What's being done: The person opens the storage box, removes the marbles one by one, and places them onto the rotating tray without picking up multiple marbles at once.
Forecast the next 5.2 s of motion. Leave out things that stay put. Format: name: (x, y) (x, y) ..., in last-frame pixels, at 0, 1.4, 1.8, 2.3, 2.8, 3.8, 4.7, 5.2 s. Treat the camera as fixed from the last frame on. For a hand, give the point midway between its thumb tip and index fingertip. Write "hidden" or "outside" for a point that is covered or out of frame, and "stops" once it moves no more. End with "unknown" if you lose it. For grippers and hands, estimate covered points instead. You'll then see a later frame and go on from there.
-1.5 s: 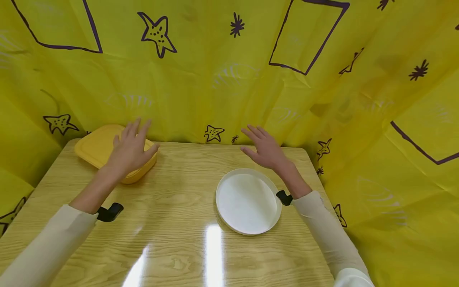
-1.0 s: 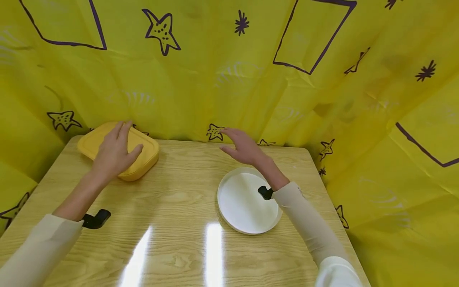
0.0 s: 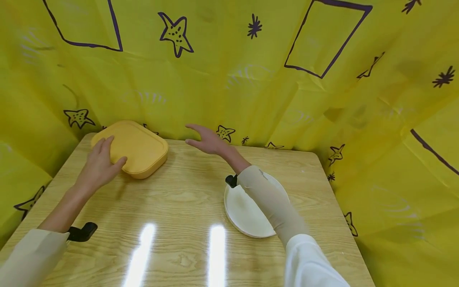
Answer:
yellow storage box: (131, 155) (130, 154) (131, 154) (135, 156) (137, 156) (141, 157) (152, 157) (163, 156)
yellow box lid: (130, 146) (129, 146) (128, 146) (133, 149) (135, 149) (138, 149) (150, 147) (162, 149)
left hand: (121, 146) (114, 154) (120, 156) (121, 156) (127, 156) (125, 155) (135, 153) (146, 152)
right hand: (188, 133) (155, 140) (154, 141) (155, 143) (155, 145) (161, 146) (174, 146) (185, 149)

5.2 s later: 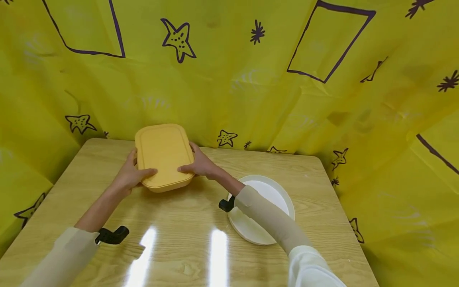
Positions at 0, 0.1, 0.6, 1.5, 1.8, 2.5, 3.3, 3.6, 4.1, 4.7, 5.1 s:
yellow storage box: (166, 163) (168, 164) (175, 171) (181, 186) (181, 191) (183, 201) (184, 207) stops
yellow box lid: (164, 155) (167, 156) (174, 162) (180, 178) (181, 184) (182, 197) (183, 205) stops
left hand: (148, 158) (150, 159) (157, 165) (163, 179) (163, 185) (165, 197) (164, 206) (164, 207) (166, 207) (198, 237) (199, 241)
right hand: (187, 154) (189, 156) (196, 164) (205, 183) (205, 190) (207, 203) (209, 211) (210, 214) (207, 227) stops

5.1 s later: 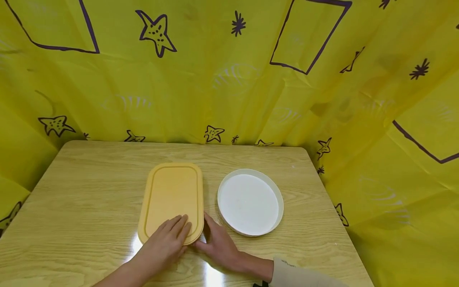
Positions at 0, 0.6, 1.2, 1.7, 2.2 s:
yellow box lid: (172, 203) (173, 203) (170, 202) (168, 198) (160, 189)
left hand: (191, 238) (191, 239) (185, 232) (182, 224) (168, 207)

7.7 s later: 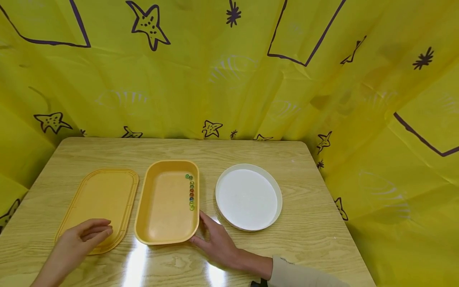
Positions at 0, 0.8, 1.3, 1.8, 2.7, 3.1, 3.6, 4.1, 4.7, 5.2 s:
left hand: (113, 227) (141, 212) (157, 206) (173, 204) (191, 201) (193, 205) (195, 208) stops
right hand: (194, 223) (195, 222) (201, 221) (207, 226) (237, 216) (254, 218) (261, 227) stops

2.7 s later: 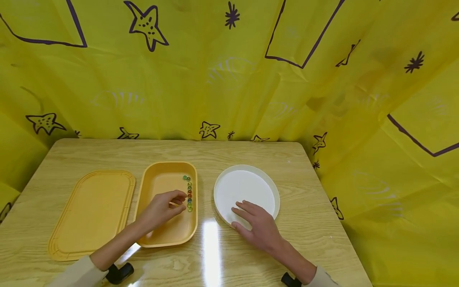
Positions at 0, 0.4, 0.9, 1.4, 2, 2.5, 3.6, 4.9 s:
yellow-green glass marble: (190, 209) (190, 209) (190, 209) (190, 209) hidden hidden (192, 196) (235, 192)
left hand: (189, 203) (191, 207) (194, 209) (193, 211) (193, 212) (193, 212) (193, 202) (238, 193)
right hand: (235, 217) (253, 218) (259, 227) stops

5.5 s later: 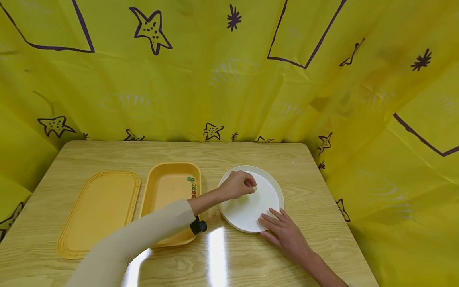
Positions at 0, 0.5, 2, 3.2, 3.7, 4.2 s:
yellow-green glass marble: (255, 188) (262, 191) (262, 207) stops
left hand: (258, 190) (264, 194) (252, 192) (202, 179) (196, 188) (196, 192)

